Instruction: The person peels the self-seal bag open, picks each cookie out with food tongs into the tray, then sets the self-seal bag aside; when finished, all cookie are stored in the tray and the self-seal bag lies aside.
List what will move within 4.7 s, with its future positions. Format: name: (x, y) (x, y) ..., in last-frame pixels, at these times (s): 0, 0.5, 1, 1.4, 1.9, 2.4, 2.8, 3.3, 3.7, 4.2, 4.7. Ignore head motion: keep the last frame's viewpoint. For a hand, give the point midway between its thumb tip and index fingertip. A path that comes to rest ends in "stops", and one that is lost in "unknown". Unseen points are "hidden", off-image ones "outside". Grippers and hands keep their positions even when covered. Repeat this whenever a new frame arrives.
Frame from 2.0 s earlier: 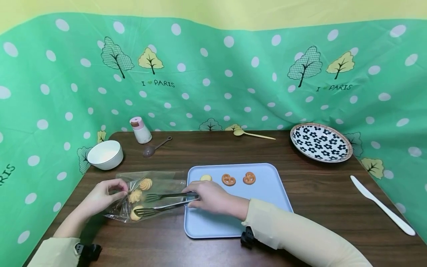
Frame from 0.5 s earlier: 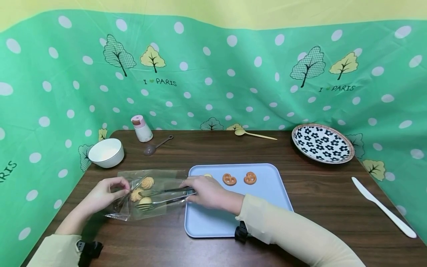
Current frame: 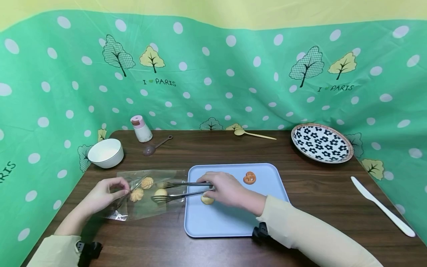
metal food tongs: (185, 190) (224, 185) (256, 194) (254, 193) (210, 192) (184, 188) (174, 184) (171, 183) (179, 187) (180, 184) (211, 181)
plain round yellow cookie: (160, 195) (197, 186) (226, 192) stops
round swirl butter cookie: (147, 183) (147, 183) (147, 183) (147, 183) (147, 183) (147, 183) (147, 183) (149, 182) (158, 187) (158, 185) (184, 181)
right hand: (206, 190) (247, 190) (278, 200) (275, 198) (232, 195) (203, 189) (192, 186) (191, 185) (200, 188) (202, 187) (234, 185)

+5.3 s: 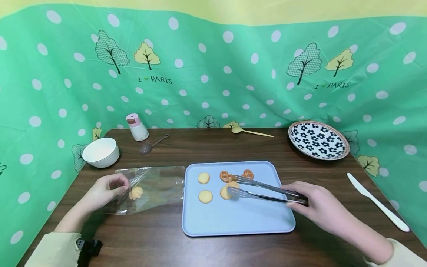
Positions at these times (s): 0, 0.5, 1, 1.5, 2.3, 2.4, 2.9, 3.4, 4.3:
metal food tongs: (268, 192) (280, 197) (251, 188) (195, 185) (163, 188) (163, 188) (175, 186) (173, 186) (221, 192)
round swirl butter cookie: (233, 188) (248, 192) stops
flower-shaped butter cookie: (136, 193) (136, 193) (136, 193) (136, 193) (136, 193) (137, 191) (151, 191) (152, 190) (193, 194)
right hand: (290, 199) (304, 204) (274, 193) (218, 186) (181, 187) (181, 187) (194, 185) (192, 185) (244, 195)

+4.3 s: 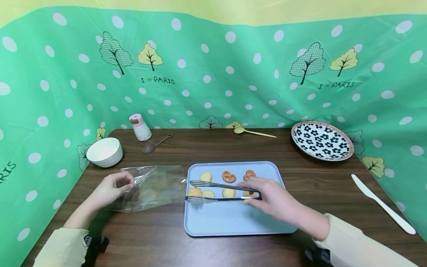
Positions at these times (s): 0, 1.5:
metal food tongs: (223, 192) (320, 185)
flower-shaped butter cookie: (195, 194) (211, 216)
right hand: (247, 195) (343, 198)

